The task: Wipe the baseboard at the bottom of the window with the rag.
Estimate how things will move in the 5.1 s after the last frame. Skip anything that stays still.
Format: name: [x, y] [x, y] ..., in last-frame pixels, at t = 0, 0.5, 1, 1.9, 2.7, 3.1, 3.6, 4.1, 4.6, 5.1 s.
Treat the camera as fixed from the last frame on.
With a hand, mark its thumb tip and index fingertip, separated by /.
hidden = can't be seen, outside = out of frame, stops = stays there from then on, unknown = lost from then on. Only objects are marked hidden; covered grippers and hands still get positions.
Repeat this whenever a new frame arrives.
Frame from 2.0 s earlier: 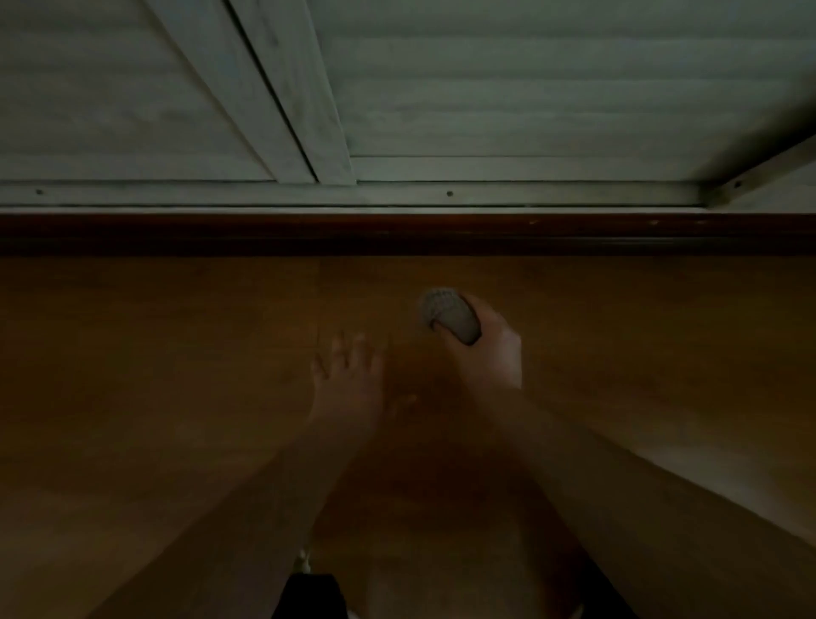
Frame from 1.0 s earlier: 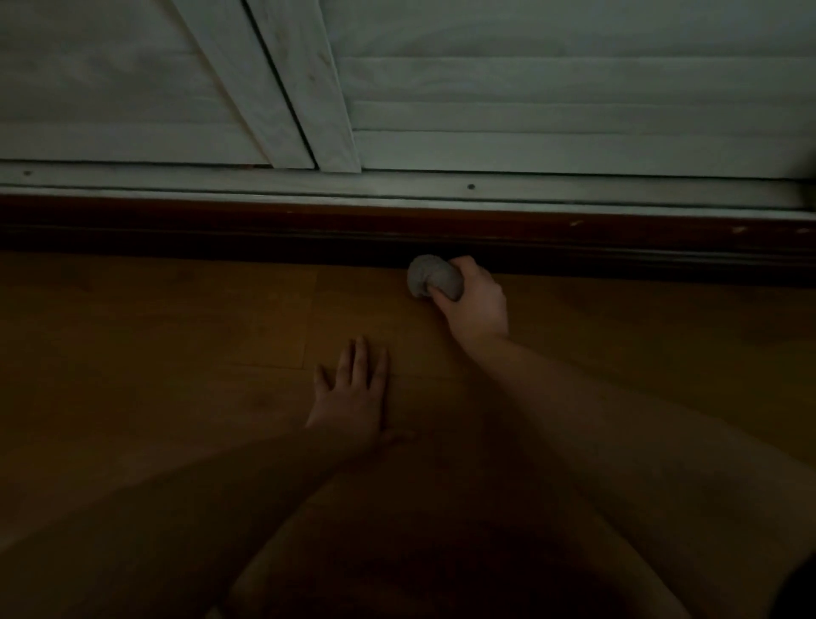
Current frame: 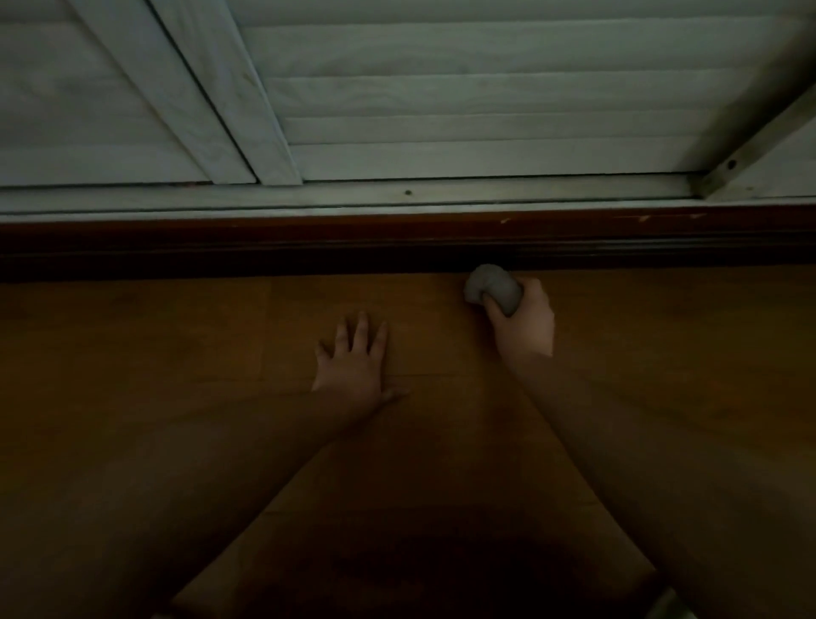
rolled gray rag: [493, 287] [365, 270] [471, 264] [385, 264] [496, 246] [620, 246] [547, 295] [560, 274] [636, 271] [628, 312]
left hand: [409, 387]/[381, 319] [369, 400]/[340, 343] [397, 400]/[376, 334] [395, 387]/[385, 331] [434, 384]/[425, 325] [458, 382]/[457, 324] [452, 386]/[453, 324] [448, 394]/[453, 325] [449, 394]/[453, 325] [450, 382]/[443, 332]
right hand: [485, 298]/[510, 282] [358, 281]/[384, 265] [462, 275]/[487, 262] [376, 276]/[401, 255] [487, 257]/[511, 242] [610, 256]/[637, 250] [536, 307]/[562, 291] [551, 286]/[576, 265] [627, 284]/[657, 268] [621, 325]/[652, 320]

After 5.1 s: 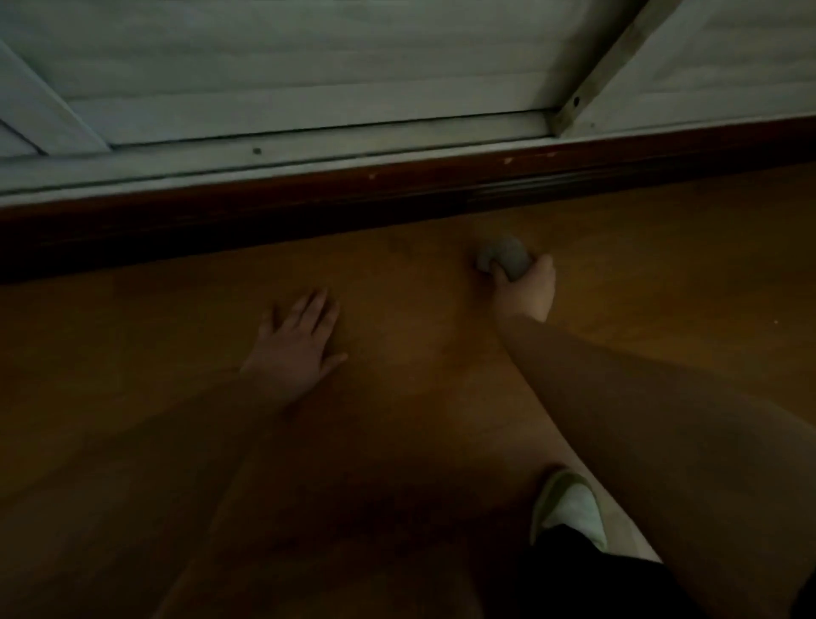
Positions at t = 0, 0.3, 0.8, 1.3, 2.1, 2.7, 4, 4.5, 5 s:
rolled gray rag: [505, 255] [522, 280] outside outside outside outside [511, 227] [507, 215] [640, 195]
left hand: [349, 351]/[335, 301] [383, 391]/[383, 341] [506, 585]/[412, 391] unknown
right hand: [499, 269]/[525, 260] [512, 288]/[545, 269] outside outside outside outside [509, 239]/[515, 216] [507, 225]/[518, 209] [639, 208]/[650, 186]

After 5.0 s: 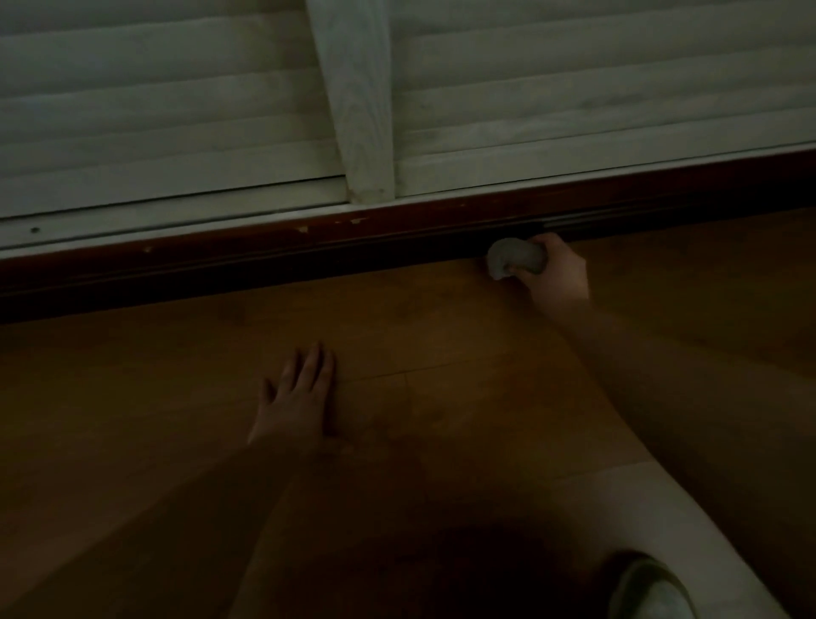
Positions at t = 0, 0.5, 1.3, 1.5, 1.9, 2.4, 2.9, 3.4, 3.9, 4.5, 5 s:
rolled gray rag: [515, 255] [476, 256] [388, 266] [474, 255] [554, 241] [343, 266] [336, 248] [536, 223] [534, 273] [523, 256] [625, 240]
left hand: [357, 446]/[327, 345] [353, 439]/[306, 345] [355, 439]/[312, 346] [352, 440]/[315, 347] [354, 441]/[316, 348] [353, 443]/[316, 348] [353, 438]/[316, 344] [399, 409]/[391, 341] [434, 451]/[415, 347] [434, 453]/[419, 344] [432, 452]/[421, 341]
right hand: [512, 271]/[529, 245] [466, 272]/[496, 247] [384, 277]/[403, 249] [467, 267]/[492, 243] [546, 251]/[572, 242] [333, 278]/[360, 256] [329, 256]/[355, 241] [523, 232]/[550, 217] [522, 283]/[547, 261] [513, 267]/[537, 245] [616, 249]/[651, 238]

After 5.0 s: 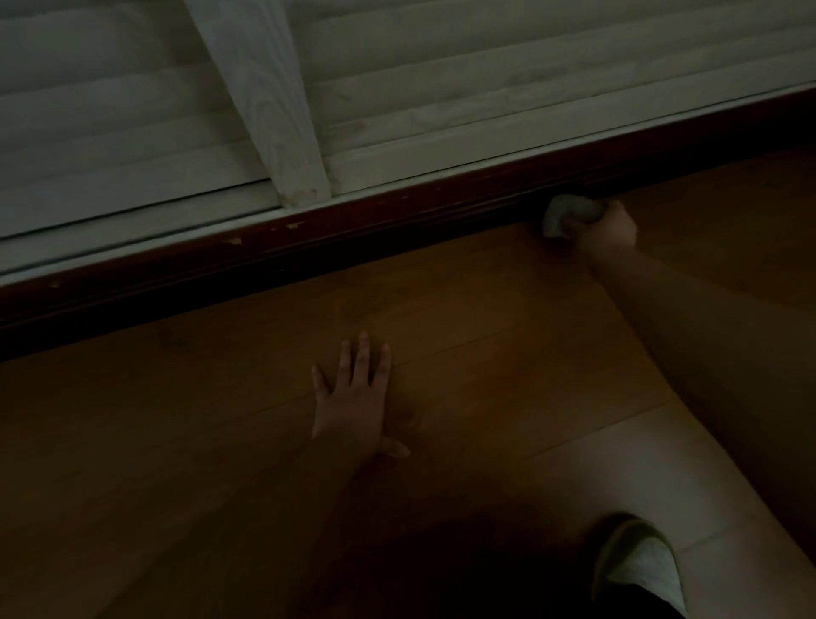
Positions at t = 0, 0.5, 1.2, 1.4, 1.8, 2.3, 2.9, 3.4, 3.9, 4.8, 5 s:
rolled gray rag: [570, 213] [443, 252] [589, 195] [540, 207] [413, 222] [537, 192] [529, 246] [583, 288] hidden hidden hidden
left hand: [407, 453]/[382, 342] [407, 454]/[382, 341] [406, 453]/[383, 340] [407, 455]/[383, 342] [407, 454]/[383, 340] [406, 455]/[382, 341] [403, 457]/[382, 342] [390, 425]/[372, 343] unknown
right hand: [563, 224]/[594, 208] [435, 265]/[453, 238] [584, 202]/[612, 191] [534, 216]/[559, 199] [407, 229]/[431, 206] [528, 198]/[557, 179] [522, 254]/[555, 236] [566, 301]/[606, 274] unknown

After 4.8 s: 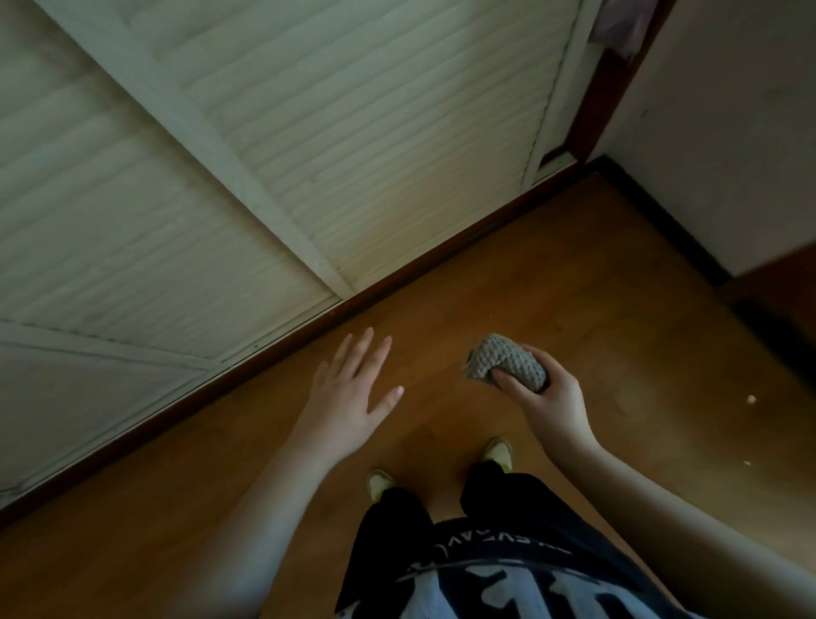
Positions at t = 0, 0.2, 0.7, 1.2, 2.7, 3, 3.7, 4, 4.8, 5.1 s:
rolled gray rag: [506, 360] [562, 334] [544, 233] [606, 155] [472, 273] [454, 279] [441, 269] [467, 254] [442, 270] [434, 266]
left hand: [399, 384]/[386, 333] [444, 375]/[425, 321] [447, 303]/[427, 267] [522, 205]/[500, 175] [464, 298]/[443, 286] [459, 314]/[433, 301] [461, 317]/[440, 297] [467, 317]/[444, 290] stops
right hand: [496, 377]/[510, 349] [552, 352]/[566, 321] [533, 248]/[548, 222] [599, 165]/[608, 147] [472, 280]/[470, 265] [454, 285]/[454, 272] [441, 273]/[445, 266] [465, 259]/[470, 251] [442, 275]/[445, 264] [434, 271]/[439, 262]

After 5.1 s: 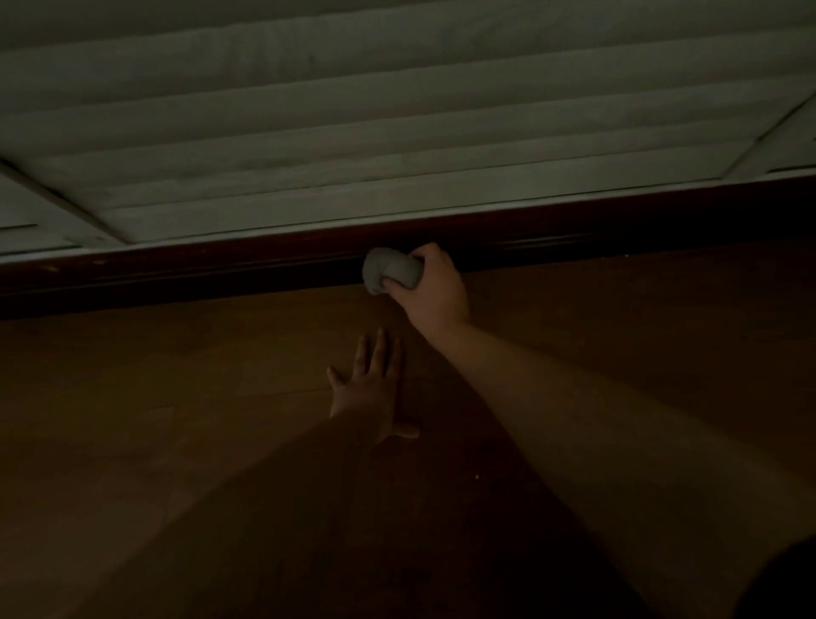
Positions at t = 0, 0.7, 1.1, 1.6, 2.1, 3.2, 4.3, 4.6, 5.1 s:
rolled gray rag: [391, 268] [611, 253] [419, 273] [472, 254] [626, 257] [588, 271] [586, 260] [677, 247] [641, 239]
left hand: [415, 436]/[395, 339] [415, 435]/[397, 338] [414, 437]/[397, 340] [418, 433]/[398, 336] [431, 426]/[448, 345] [533, 336]/[563, 303] [533, 348]/[568, 313] [533, 349]/[572, 315] [534, 341]/[570, 313]
right hand: [385, 280]/[411, 262] [596, 266]/[633, 252] [410, 291]/[436, 267] [462, 266]/[489, 250] [614, 266]/[648, 261] [577, 281]/[602, 267] [577, 268]/[597, 252] [665, 254]/[687, 241] [629, 249]/[651, 234]

